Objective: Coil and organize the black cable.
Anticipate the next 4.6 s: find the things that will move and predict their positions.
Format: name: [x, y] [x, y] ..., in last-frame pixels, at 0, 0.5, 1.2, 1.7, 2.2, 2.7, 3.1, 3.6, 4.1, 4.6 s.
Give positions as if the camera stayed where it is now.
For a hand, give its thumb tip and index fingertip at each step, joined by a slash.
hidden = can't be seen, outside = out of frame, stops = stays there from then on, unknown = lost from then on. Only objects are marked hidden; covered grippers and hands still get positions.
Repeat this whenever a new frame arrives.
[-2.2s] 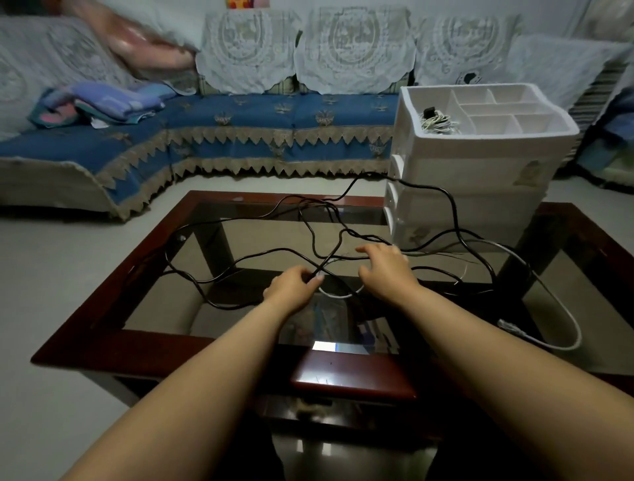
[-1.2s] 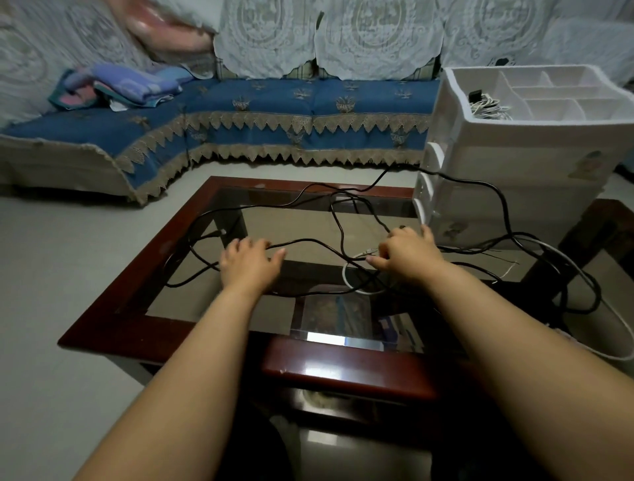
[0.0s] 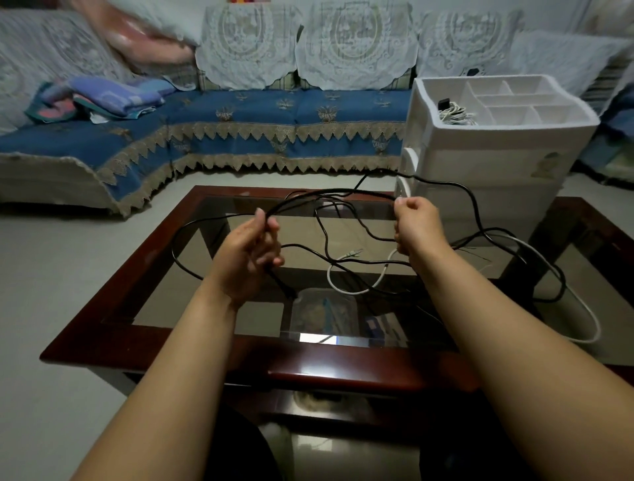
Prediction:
thick black cable: [337, 193] [340, 207] [343, 246] [361, 264] [362, 285] [370, 289] [368, 277] [323, 253] [340, 257] [357, 282]
left hand: [265, 210]/[286, 228] [268, 213]/[288, 216] [343, 242]/[349, 252] [351, 260]/[357, 275] [359, 256]/[371, 278] [347, 237]/[355, 284] [349, 236]/[382, 252] [277, 219]/[308, 210] [346, 239]/[360, 238] [349, 245]/[359, 273]
right hand: [399, 197]/[390, 203] [398, 232]/[399, 241] [344, 315]/[344, 311] [356, 296]/[358, 290] [376, 258]/[372, 243] [375, 246]/[372, 267] [381, 238]/[368, 257] [381, 262]/[378, 261] [351, 296]/[338, 297] [361, 253]/[372, 234]

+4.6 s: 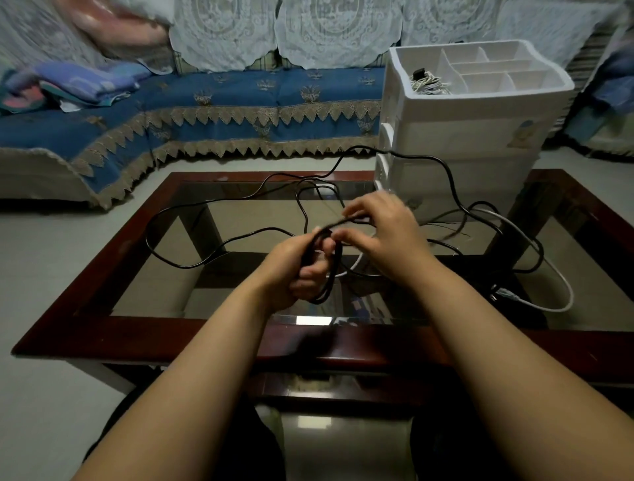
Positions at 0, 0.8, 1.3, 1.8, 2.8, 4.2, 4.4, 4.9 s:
thick black cable: [325, 260] [330, 248] [336, 245] [335, 250] [329, 257] [335, 251] [334, 249] [265, 235]
left hand: [318, 223]/[327, 251] [289, 203]/[303, 247] [292, 203]/[318, 241] [317, 219]/[337, 235] [304, 208]/[314, 248] [308, 208]/[305, 238] [306, 215]/[306, 230] [220, 219]/[228, 224]
right hand: [327, 230]/[341, 211] [340, 229]/[325, 241] [333, 214]/[324, 238] [338, 214]/[330, 234] [327, 226]/[322, 236] [352, 205]/[340, 227] [351, 208]/[334, 227] [343, 256]/[334, 243]

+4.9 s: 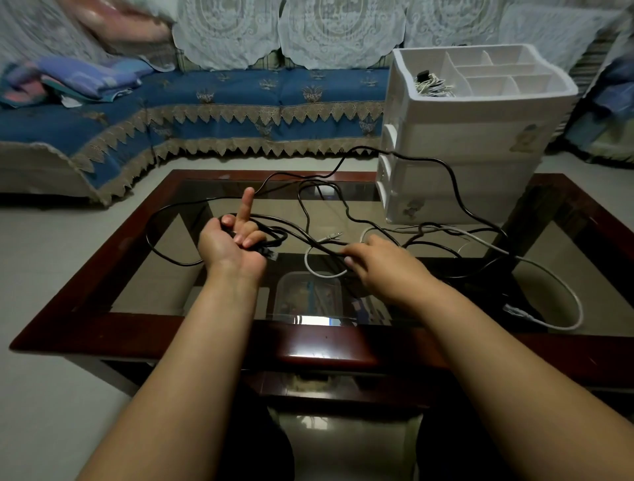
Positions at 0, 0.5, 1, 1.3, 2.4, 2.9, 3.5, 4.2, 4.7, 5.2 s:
thick black cable: [267, 234] [296, 228] [318, 245] [350, 269] [349, 266] [316, 239] [265, 230] [337, 271] [348, 281] [350, 281]
left hand: [223, 217]/[232, 223] [265, 190]/[290, 204] [308, 208]/[323, 235] [332, 226]/[337, 250] [335, 213]/[356, 241] [284, 201]/[321, 207] [204, 197]/[242, 190] [323, 209]/[338, 259] [343, 216]/[343, 257] [319, 209]/[327, 253]
right hand: [345, 256]/[336, 243] [343, 261]/[334, 253] [319, 259]/[320, 254] [328, 241]/[343, 232] [344, 203]/[354, 243] [345, 226]/[332, 222] [342, 279]/[328, 269] [325, 261]/[334, 250] [335, 239]/[341, 242] [335, 228]/[340, 260]

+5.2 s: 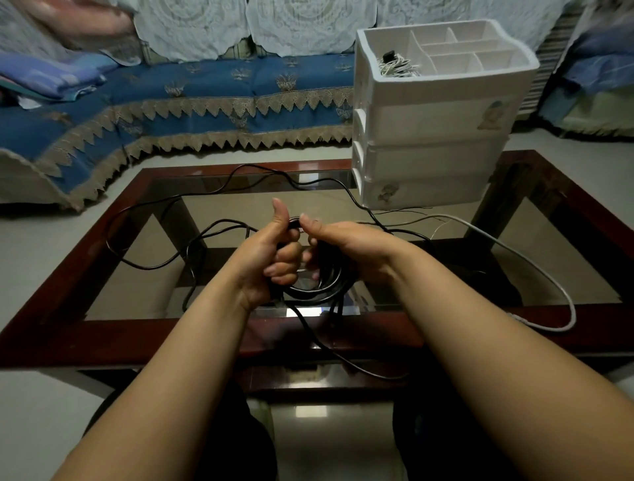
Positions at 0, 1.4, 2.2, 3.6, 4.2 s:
thick black cable: [319, 270] [254, 221] [240, 218] [296, 266] [296, 256]
left hand: [282, 199]/[293, 243] [189, 187]/[222, 217] [165, 193]/[208, 212] [287, 208]/[303, 245] [284, 198]/[299, 248]
right hand: [300, 217]/[307, 249] [297, 311]/[291, 263] [291, 307]/[288, 306] [287, 280]/[286, 274] [284, 268]/[291, 263]

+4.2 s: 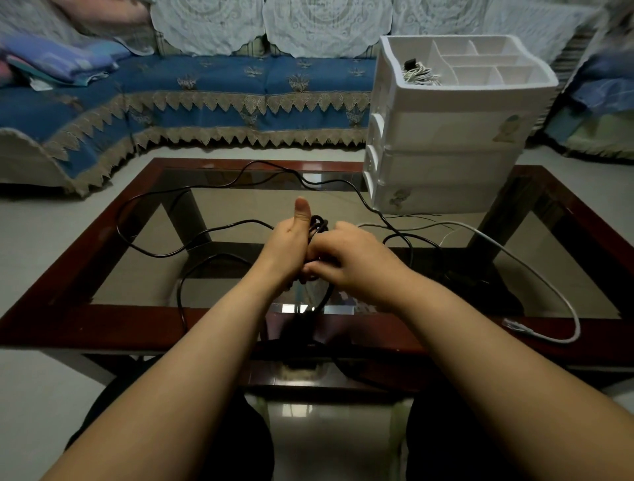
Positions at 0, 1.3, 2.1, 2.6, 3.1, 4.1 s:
thick black cable: [315, 253] [323, 222] [327, 228] [305, 232] [276, 249] [272, 329]
left hand: [307, 195]/[317, 246] [286, 178]/[290, 221] [294, 191]/[334, 231] [301, 187]/[298, 225] [293, 247]/[287, 242] [271, 298]/[274, 311]
right hand: [303, 264]/[309, 259] [347, 188]/[314, 217] [349, 185]/[350, 233] [334, 195]/[318, 245] [396, 193]/[382, 209] [265, 364]/[273, 315]

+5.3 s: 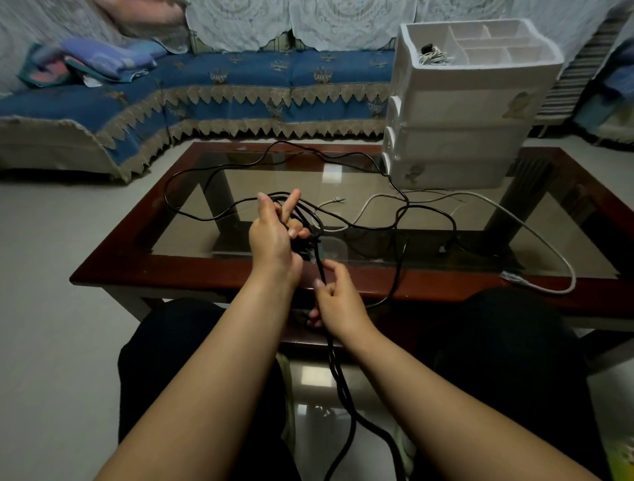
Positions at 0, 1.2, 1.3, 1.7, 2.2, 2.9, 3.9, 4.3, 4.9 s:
thick black cable: [297, 223] [327, 262] [331, 268] [333, 260] [332, 256] [321, 242] [294, 249] [286, 236] [276, 225]
left hand: [262, 194]/[285, 210] [312, 198]/[331, 256] [326, 204]/[331, 258] [315, 206]/[320, 244] [333, 222]/[324, 244] [276, 198]/[292, 225] [284, 203]/[277, 239] [261, 197]/[258, 229] [244, 202]/[244, 221]
right hand: [314, 278]/[317, 263] [327, 230]/[336, 247] [325, 227]/[346, 243] [334, 222]/[316, 248] [339, 210]/[339, 248] [362, 210]/[326, 235] [375, 205]/[357, 216] [330, 252]/[338, 253] [323, 265]/[320, 258]

